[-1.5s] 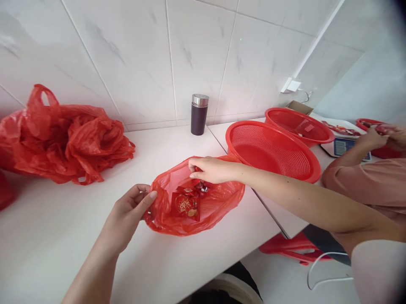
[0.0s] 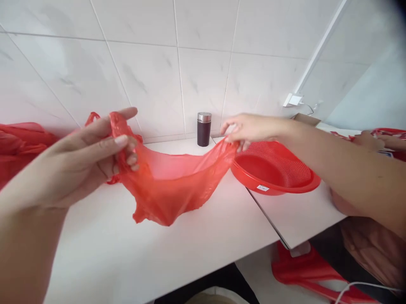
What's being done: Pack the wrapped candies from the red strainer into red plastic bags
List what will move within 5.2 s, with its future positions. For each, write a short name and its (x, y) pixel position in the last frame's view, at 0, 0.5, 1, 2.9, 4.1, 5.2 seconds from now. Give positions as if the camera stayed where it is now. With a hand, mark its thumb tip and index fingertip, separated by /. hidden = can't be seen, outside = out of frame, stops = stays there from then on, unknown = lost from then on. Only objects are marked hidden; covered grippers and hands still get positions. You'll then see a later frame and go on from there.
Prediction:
red plastic bag: (173, 186) (162, 177) (143, 195) (174, 175) (179, 177) (181, 177)
right hand: (226, 136)/(223, 132) (225, 132)/(224, 117) (162, 111)/(153, 87) (192, 155)/(196, 157) (191, 168)/(193, 165) (190, 166)/(192, 164)

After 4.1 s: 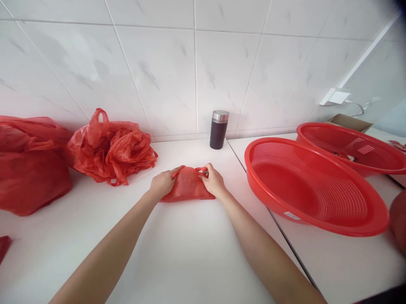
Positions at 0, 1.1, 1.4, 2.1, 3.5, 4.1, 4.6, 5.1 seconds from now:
red plastic bag: (187, 185) (190, 185) (190, 186) (193, 186) (196, 186) (196, 193) hidden outside
left hand: (174, 175)/(182, 167) (174, 177)/(182, 166) (182, 171)/(183, 159) (187, 173)/(188, 168) (169, 167)/(171, 174) (197, 174)/(195, 174) (71, 201)/(76, 203) outside
right hand: (201, 175)/(204, 173) (200, 174)/(202, 171) (194, 177)/(200, 171) (197, 176)/(199, 174) (210, 164)/(213, 173) (217, 163)/(217, 167) (211, 168)/(215, 162) (209, 170)/(212, 165)

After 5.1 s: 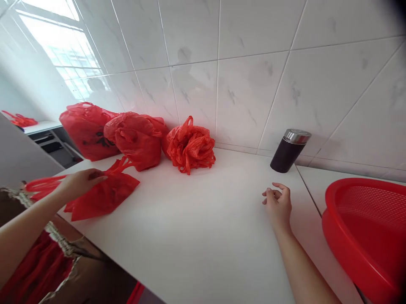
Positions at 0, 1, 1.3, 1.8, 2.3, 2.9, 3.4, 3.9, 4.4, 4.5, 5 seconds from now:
red plastic bag: (105, 194) (107, 190) (144, 179) (144, 179) (144, 179) (144, 179) (144, 179) (144, 179) hidden hidden hidden
red plastic bag: hidden hidden hidden (196, 142) (236, 191) (263, 174) (262, 179) (248, 197) (256, 226) (253, 229) (235, 223)
left hand: (114, 176)/(103, 175) (118, 173)/(112, 165) (174, 156)/(173, 149) (198, 126)/(196, 127) (232, 173)/(235, 170) (229, 155)/(226, 147) (270, 199)/(267, 169) (214, 160)/(209, 171) (238, 208)/(238, 197) (240, 207)/(239, 204) (207, 187)/(210, 188)
right hand: (268, 189)/(273, 186) (264, 189)/(266, 187) (263, 188)/(265, 187) (265, 186)/(264, 185) (241, 191)/(242, 184) (284, 184)/(271, 179) (271, 182)/(267, 185) (310, 169)/(308, 175) (279, 191)/(280, 192) (285, 197)/(283, 194) (275, 264)/(262, 239)

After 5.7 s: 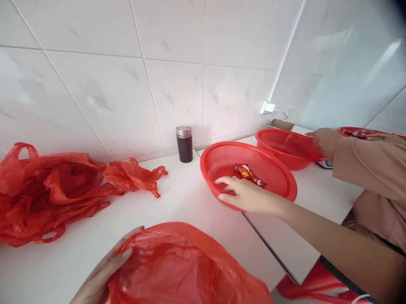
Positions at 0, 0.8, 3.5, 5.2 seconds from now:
red plastic bag: (184, 269) hidden (166, 263) (162, 262)
red plastic strainer: (248, 175) (242, 188) stops
red and yellow candy packet: (244, 172) (238, 182) (179, 250) (179, 250)
dark red wrapped candy: (259, 182) (259, 182) (259, 182) (240, 178)
small red and white candy: hidden (206, 196) (225, 187) hidden
right hand: (220, 196)/(216, 182) (240, 187)/(234, 171) (225, 197)/(225, 191) (243, 182)/(237, 173)

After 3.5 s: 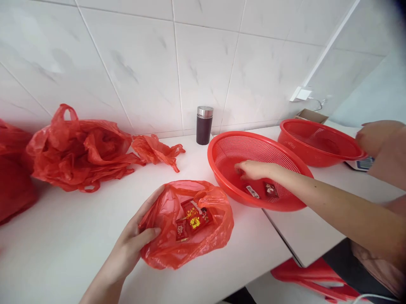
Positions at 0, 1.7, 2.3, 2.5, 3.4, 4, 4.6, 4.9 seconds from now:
red plastic bag: (187, 224) (182, 222) (184, 222) (186, 219) (178, 227) (162, 200) (142, 201) (119, 241)
dark red wrapped candy: (271, 191) (257, 166) (263, 170) (237, 166) (174, 225) hidden hidden hidden
small red and white candy: (240, 172) hidden (259, 153) (234, 144) (162, 219) hidden hidden hidden
left hand: (162, 222)/(159, 188) (162, 215)/(155, 187) (161, 212)/(154, 187) (162, 215)/(154, 186) (133, 232)/(128, 244) unknown
right hand: (240, 181)/(241, 176) (260, 169)/(255, 161) (261, 164)/(255, 157) (236, 154)/(229, 141) (231, 216)/(225, 221) (234, 102)/(227, 113) (209, 85)/(211, 97) (130, 106)/(142, 120)

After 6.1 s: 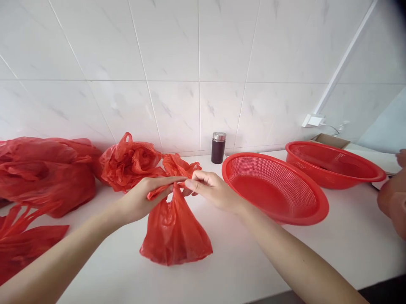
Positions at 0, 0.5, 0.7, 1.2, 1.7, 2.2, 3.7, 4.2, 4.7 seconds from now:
red plastic bag: (174, 230) (164, 205) (165, 199) (167, 202) (167, 203) (167, 204) (151, 213) (165, 214) (172, 217)
right hand: (186, 180)/(197, 190) (197, 182)/(202, 185) (178, 188)/(186, 184) (183, 195)/(184, 195) (184, 199)/(174, 196) (180, 198)/(177, 198) (169, 202)/(179, 210) (186, 189)/(183, 190) (190, 184)/(187, 178)

